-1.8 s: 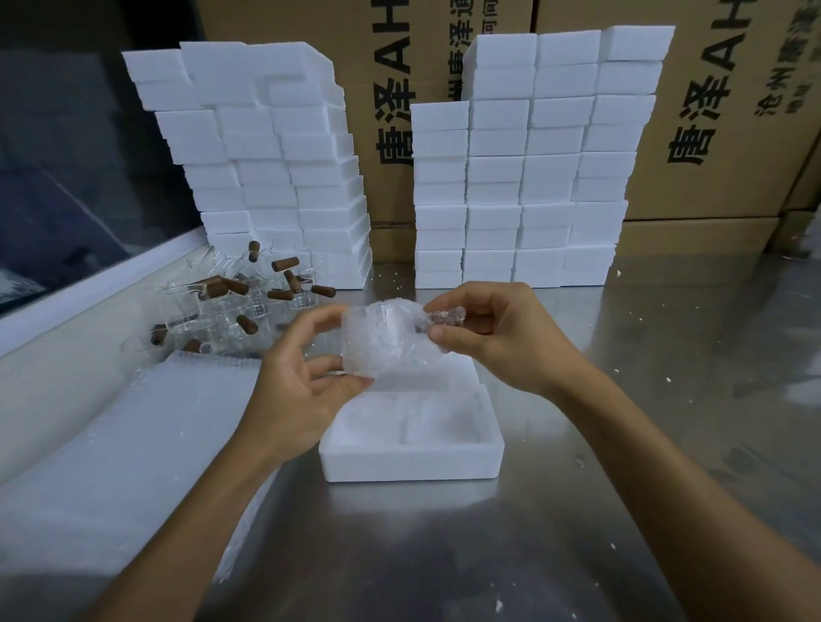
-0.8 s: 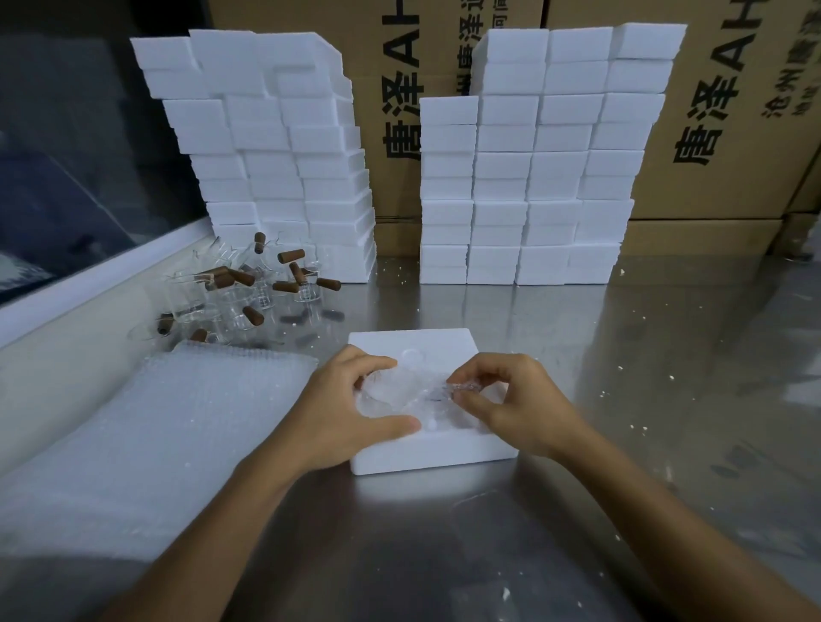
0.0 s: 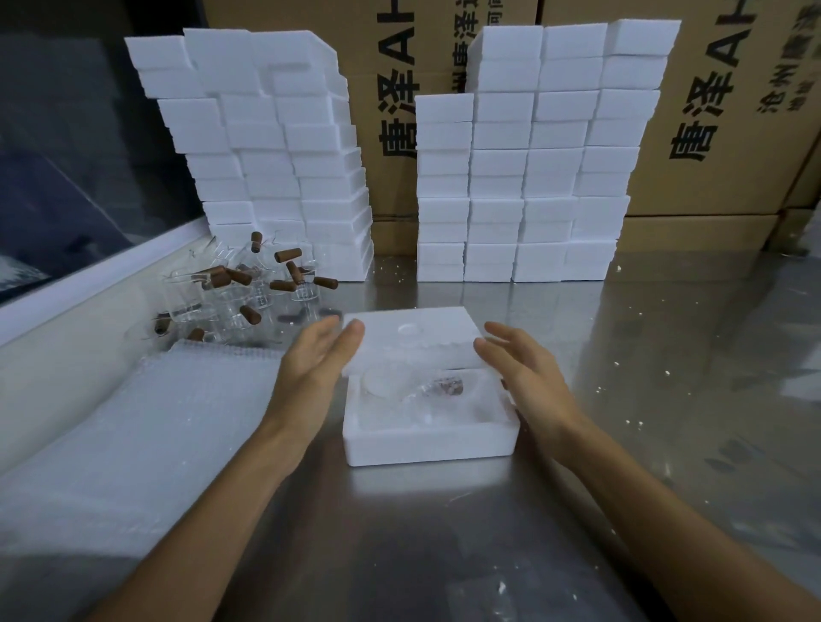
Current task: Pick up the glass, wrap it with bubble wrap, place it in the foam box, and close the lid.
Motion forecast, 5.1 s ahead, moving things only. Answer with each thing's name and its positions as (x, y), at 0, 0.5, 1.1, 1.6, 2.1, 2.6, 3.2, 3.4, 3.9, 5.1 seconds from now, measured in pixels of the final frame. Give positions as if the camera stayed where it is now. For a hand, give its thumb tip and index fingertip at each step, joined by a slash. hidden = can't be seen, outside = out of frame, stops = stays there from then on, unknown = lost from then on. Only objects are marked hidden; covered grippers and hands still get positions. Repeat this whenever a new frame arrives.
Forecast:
white foam box lid: (410, 337) (430, 359) (432, 383) (433, 375) (433, 378) (431, 377) (432, 378) (432, 377) (425, 367) (420, 367)
left hand: (363, 324)/(352, 315) (360, 336)/(355, 321) (371, 371)/(369, 362) (417, 418)/(390, 354) (391, 440)/(384, 354) (388, 440)/(381, 353) (386, 440)/(381, 358) (386, 436)/(383, 354) (402, 413)/(364, 323) (410, 343)/(388, 326)
right hand: (478, 337)/(480, 320) (511, 347)/(497, 342) (515, 370)/(501, 368) (474, 367)/(469, 328) (469, 378)/(467, 337) (469, 380)/(465, 336) (481, 430)/(465, 344) (481, 428)/(467, 346) (468, 424)/(470, 341) (472, 446)/(456, 361)

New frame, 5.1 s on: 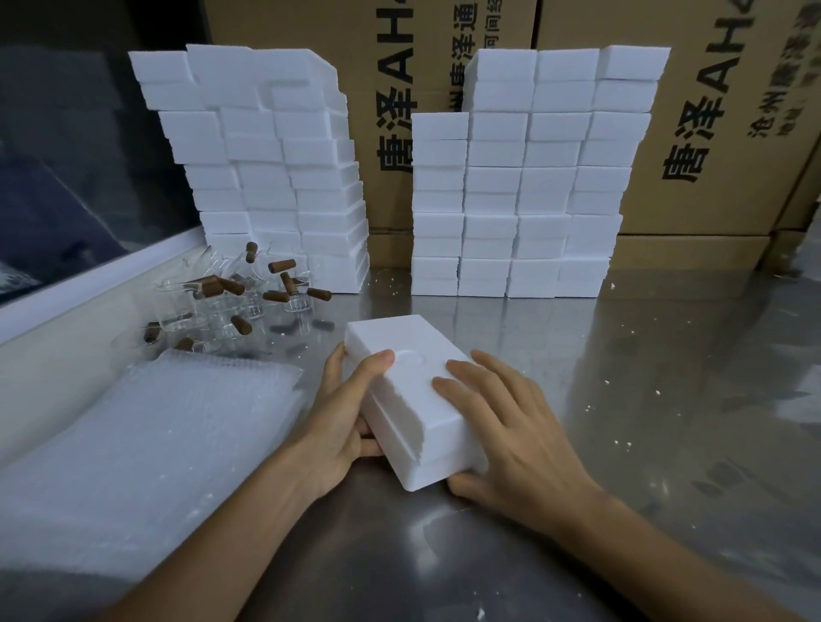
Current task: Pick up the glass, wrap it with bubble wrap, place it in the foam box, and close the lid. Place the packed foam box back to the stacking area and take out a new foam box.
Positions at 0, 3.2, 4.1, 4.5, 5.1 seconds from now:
white foam box base: (413, 449) (442, 105) stops
white foam box lid: (410, 381) (444, 70) stops
white foam box base: (300, 96) hidden (372, 287) (393, 406) (400, 436)
white foam box lid: (291, 65) hidden (373, 257) (387, 362) (410, 349)

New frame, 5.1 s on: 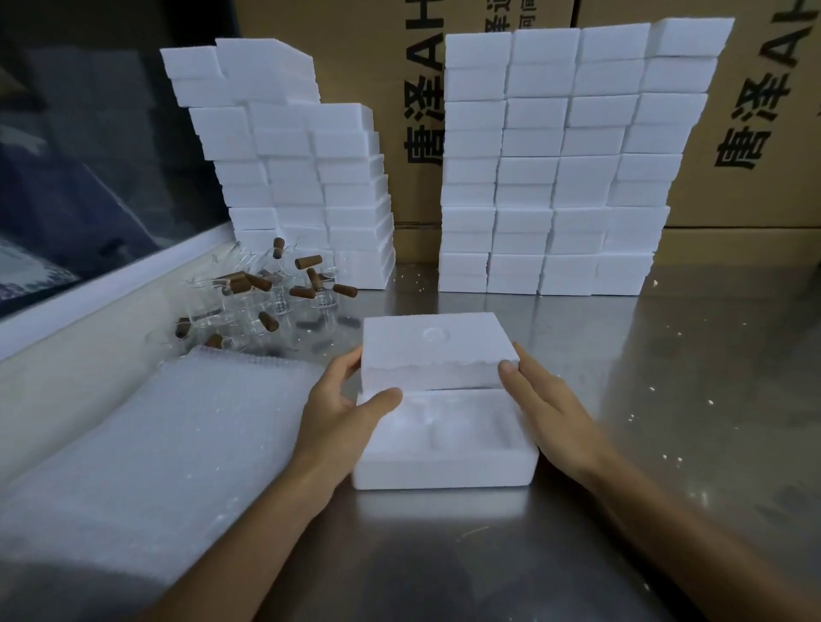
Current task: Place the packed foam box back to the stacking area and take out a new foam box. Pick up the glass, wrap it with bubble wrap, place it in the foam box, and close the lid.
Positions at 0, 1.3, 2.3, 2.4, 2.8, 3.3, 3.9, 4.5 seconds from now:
white foam box lid: (437, 349) (404, 364) stops
glass cup with wooden handle: (290, 269) (290, 269) (309, 255) (314, 253) (378, 280) (388, 324) (395, 325) (408, 345)
left hand: (394, 386)/(373, 345) (371, 379)/(369, 359) (372, 373)/(370, 356) (371, 374)/(369, 355) (356, 355)/(361, 355) (401, 355)/(362, 294) (368, 331)/(384, 322) (373, 337)/(387, 339)
right hand: (504, 363)/(490, 333) (337, 311)/(347, 289) (328, 246)/(326, 241) (335, 239)/(332, 235) (396, 250)/(397, 260) (438, 291)/(424, 328) (390, 353)/(408, 291) (372, 389)/(401, 297)

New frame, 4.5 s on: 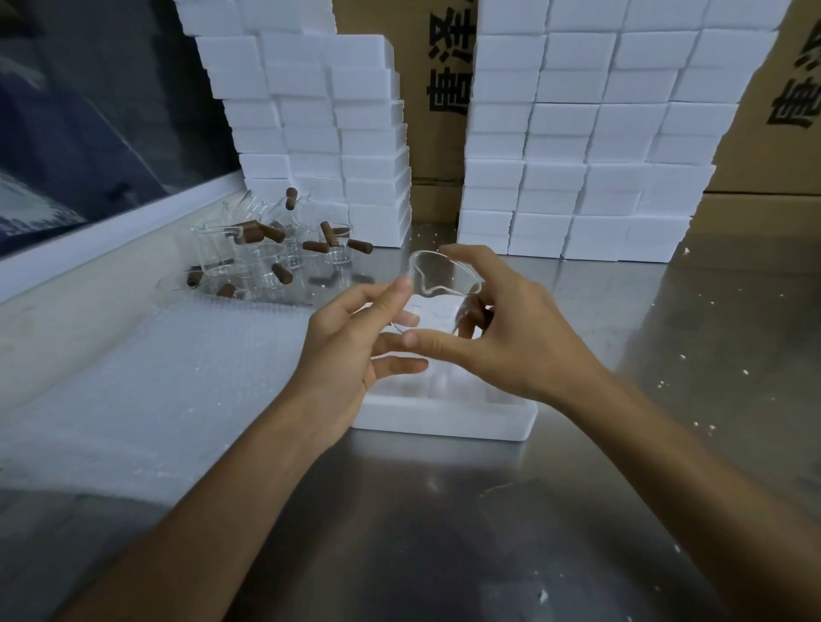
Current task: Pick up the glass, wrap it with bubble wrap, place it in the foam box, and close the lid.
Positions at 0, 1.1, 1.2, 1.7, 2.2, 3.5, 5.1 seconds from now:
glass cup with wooden handle: (439, 294) (468, 278) (471, 276) (481, 278) (490, 260) (451, 301) hidden
clear bubble wrap bag: (164, 394) (283, 293) (310, 286) (322, 333) (333, 247) (380, 251) (448, 334)
left hand: (403, 282)/(413, 289) (317, 296)/(342, 254) (341, 303)/(362, 266) (338, 300)/(341, 283) (400, 297)/(389, 296) (430, 361)/(438, 240) (373, 278)/(391, 277)
right hand: (402, 336)/(431, 243) (446, 285)/(468, 251) (447, 277)/(474, 242) (451, 272)/(489, 235) (458, 253)/(496, 216) (442, 283)/(434, 272) unknown

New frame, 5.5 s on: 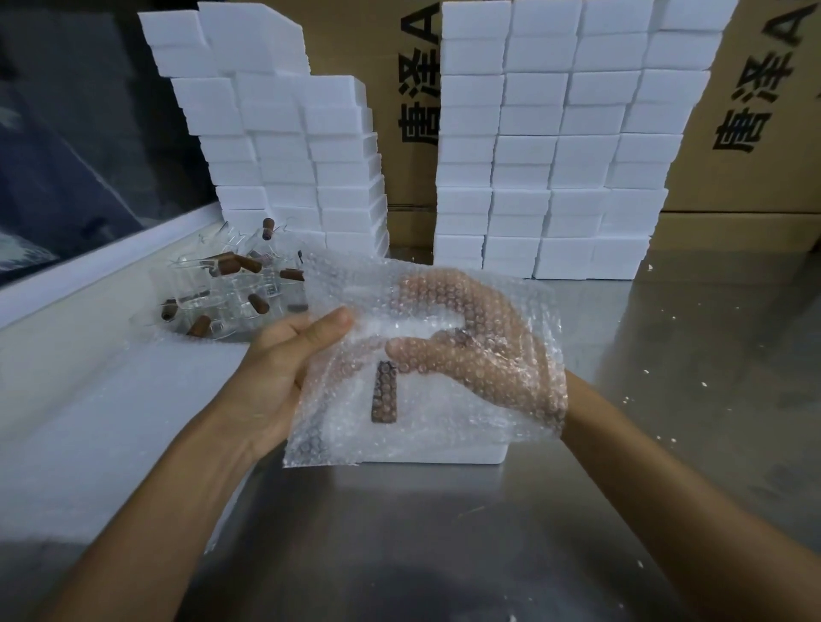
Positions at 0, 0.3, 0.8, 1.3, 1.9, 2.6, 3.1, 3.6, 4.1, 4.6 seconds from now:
glass cup with wooden handle: (385, 340) (385, 340) (334, 302) (396, 339) (386, 357) (421, 368) (432, 366) (391, 337) (381, 354) (367, 352)
clear bubble wrap bag: (423, 359) (430, 365) (367, 260) (418, 287) (379, 317) (406, 355) (428, 362) (391, 330) (377, 351) (362, 349)
left hand: (360, 319)/(371, 313) (373, 333)/(375, 312) (316, 298)/(318, 283) (401, 344)/(400, 312) (400, 356)/(411, 309) (372, 336)/(347, 297) (470, 400)/(435, 416) (428, 340)/(393, 291) (433, 377)/(367, 285) (386, 326)/(355, 344)

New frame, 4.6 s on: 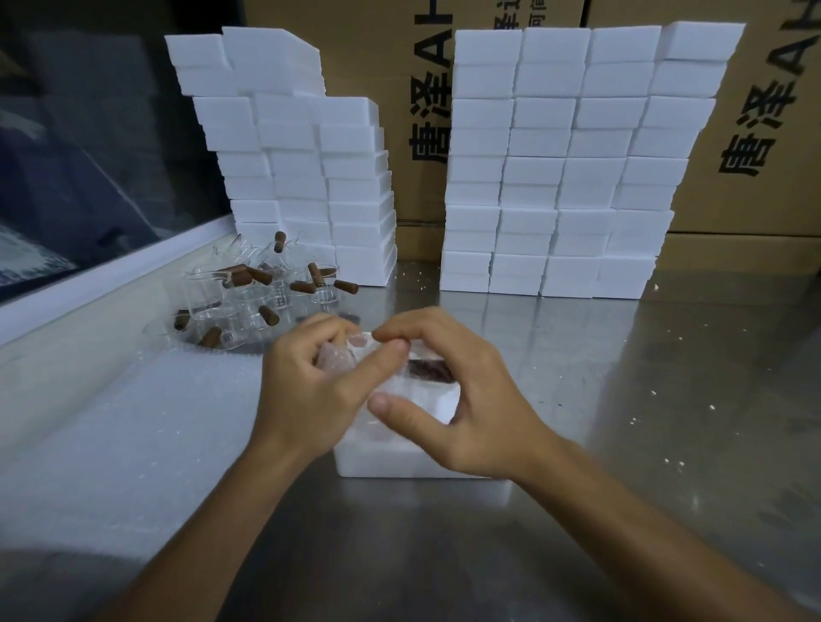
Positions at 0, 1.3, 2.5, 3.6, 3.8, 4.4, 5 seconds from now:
white foam box lid: (404, 355) (404, 355) (404, 355) (406, 354) (413, 325) (431, 381) (435, 391)
glass cup with wooden handle: (378, 369) (407, 363) (392, 395) (397, 397) (397, 397) hidden hidden
clear bubble wrap bag: (375, 367) (407, 359) (392, 394) (400, 397) (400, 397) hidden hidden
left hand: (399, 345)/(367, 361) (394, 407)/(388, 328) (396, 433)/(377, 364) (364, 348)/(354, 341) (357, 325)/(340, 311) (350, 368)/(332, 383) (382, 377)/(373, 366)
right hand: (367, 397)/(376, 335) (414, 410)/(408, 342) (424, 388)/(418, 371) (471, 337)/(468, 347) (489, 298)/(486, 308) (512, 343)/(494, 339) (496, 366)/(477, 356)

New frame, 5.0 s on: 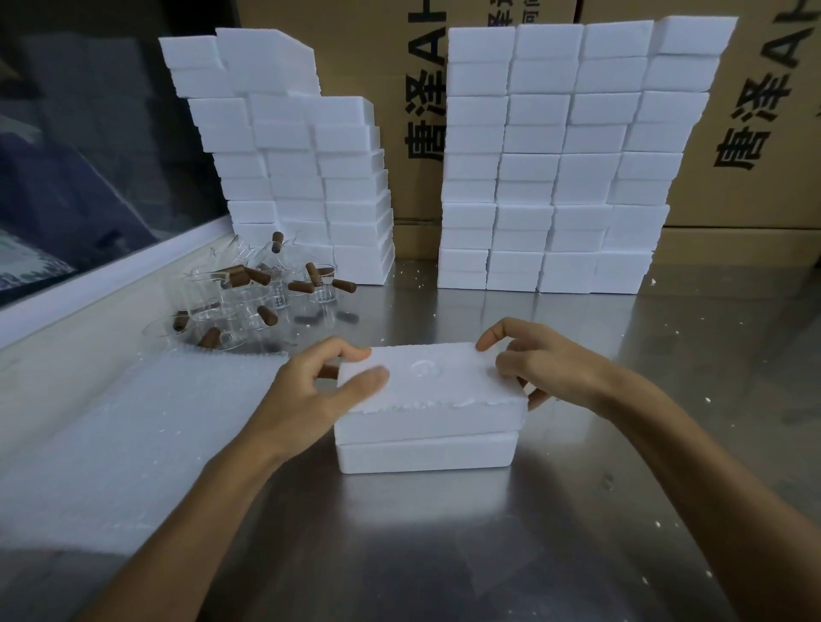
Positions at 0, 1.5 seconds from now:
white foam box base: (428, 449) (418, 418)
white foam box lid: (430, 386) (412, 357)
left hand: (379, 373)/(371, 363) (376, 395)/(367, 322)
right hand: (493, 362)/(474, 352) (428, 430)/(442, 356)

